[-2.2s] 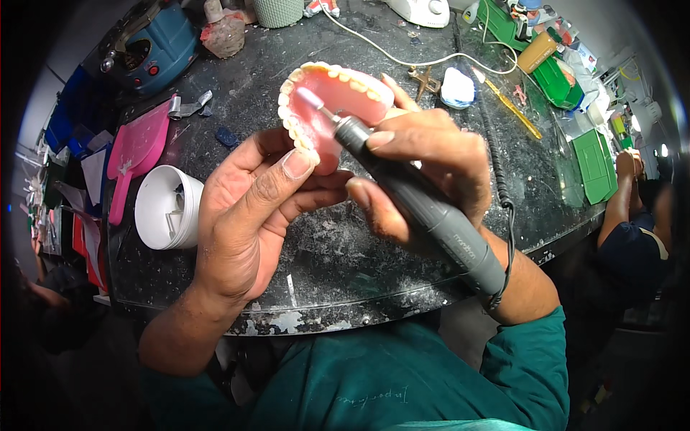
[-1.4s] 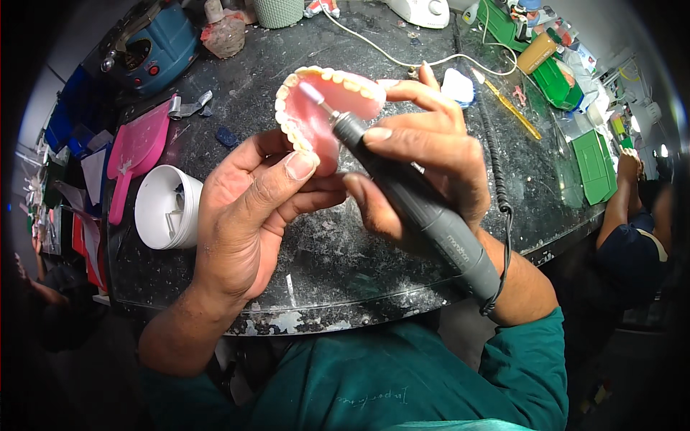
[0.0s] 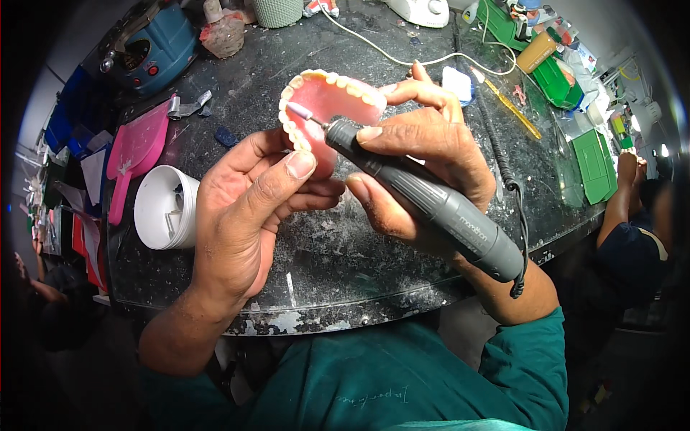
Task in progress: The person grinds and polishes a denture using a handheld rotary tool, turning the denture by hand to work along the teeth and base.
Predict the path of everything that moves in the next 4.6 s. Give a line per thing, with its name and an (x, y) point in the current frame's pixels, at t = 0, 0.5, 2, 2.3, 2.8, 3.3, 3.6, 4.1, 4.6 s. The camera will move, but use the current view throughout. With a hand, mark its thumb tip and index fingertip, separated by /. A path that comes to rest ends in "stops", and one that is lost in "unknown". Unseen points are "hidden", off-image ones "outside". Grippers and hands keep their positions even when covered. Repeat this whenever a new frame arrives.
pink denture with white teeth: (326, 113) (326, 112) (323, 121) (319, 117) (319, 114) (313, 109) (312, 102) (309, 99) (306, 97)

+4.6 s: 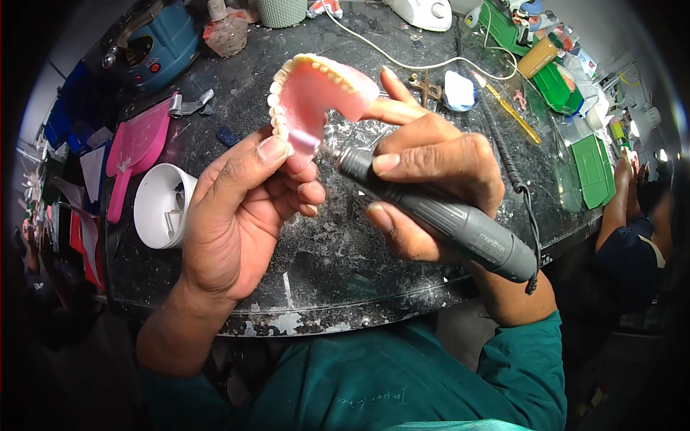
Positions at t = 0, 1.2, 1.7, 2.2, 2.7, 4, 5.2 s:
pink denture with white teeth: (315, 97) (313, 91) (324, 119) (330, 129) (316, 125) (292, 117) (301, 121)
dark gray rotary tool: (436, 211) (449, 218) (466, 167) (458, 167) (429, 184) (452, 212) (457, 214)
left hand: (254, 134)/(295, 151) (256, 137)/(297, 133) (291, 149)/(294, 103) (302, 158)/(295, 120) (334, 180)/(322, 151) (271, 144)/(266, 97) unknown
right hand: (369, 213)/(390, 163) (383, 240)/(399, 180) (377, 140)/(406, 85) (372, 151)/(394, 93) (345, 169)/(369, 104) (371, 184)/(394, 141) (385, 199)/(404, 143)

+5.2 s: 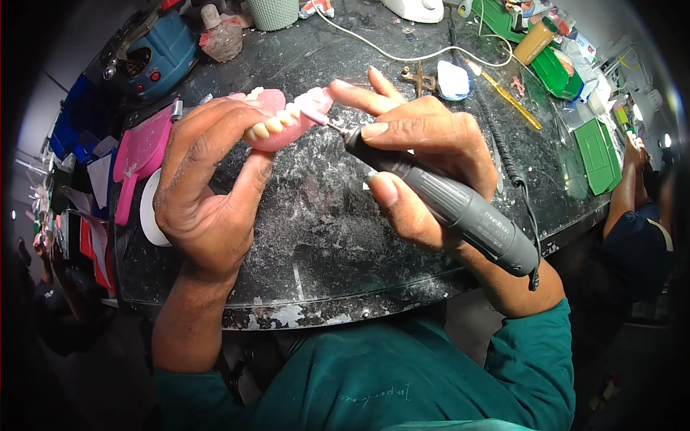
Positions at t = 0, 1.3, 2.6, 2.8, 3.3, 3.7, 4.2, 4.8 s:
right hand: (369, 186)/(382, 130) (364, 184)/(370, 137) (371, 194)/(376, 137) (372, 195)/(378, 139) (374, 196)/(380, 138) (370, 199)/(376, 143) (368, 199)/(374, 140) (365, 202)/(368, 144)

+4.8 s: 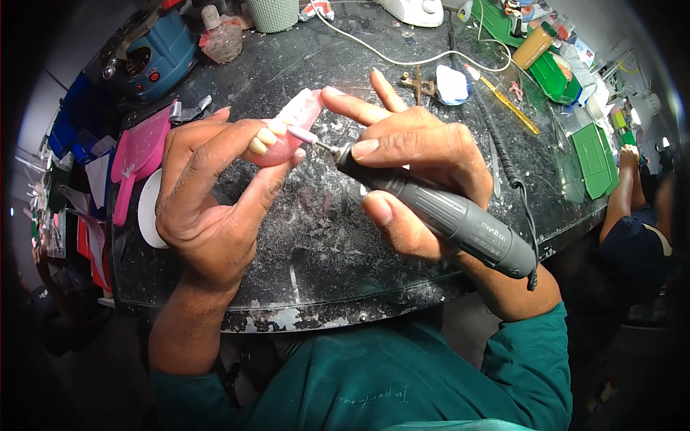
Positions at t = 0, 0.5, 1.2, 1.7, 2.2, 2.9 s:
right hand: (366, 207)/(371, 148) (363, 210)/(370, 149) (357, 206)/(360, 155) (365, 209)/(366, 154) (364, 206)/(366, 156) (356, 219)/(348, 166)

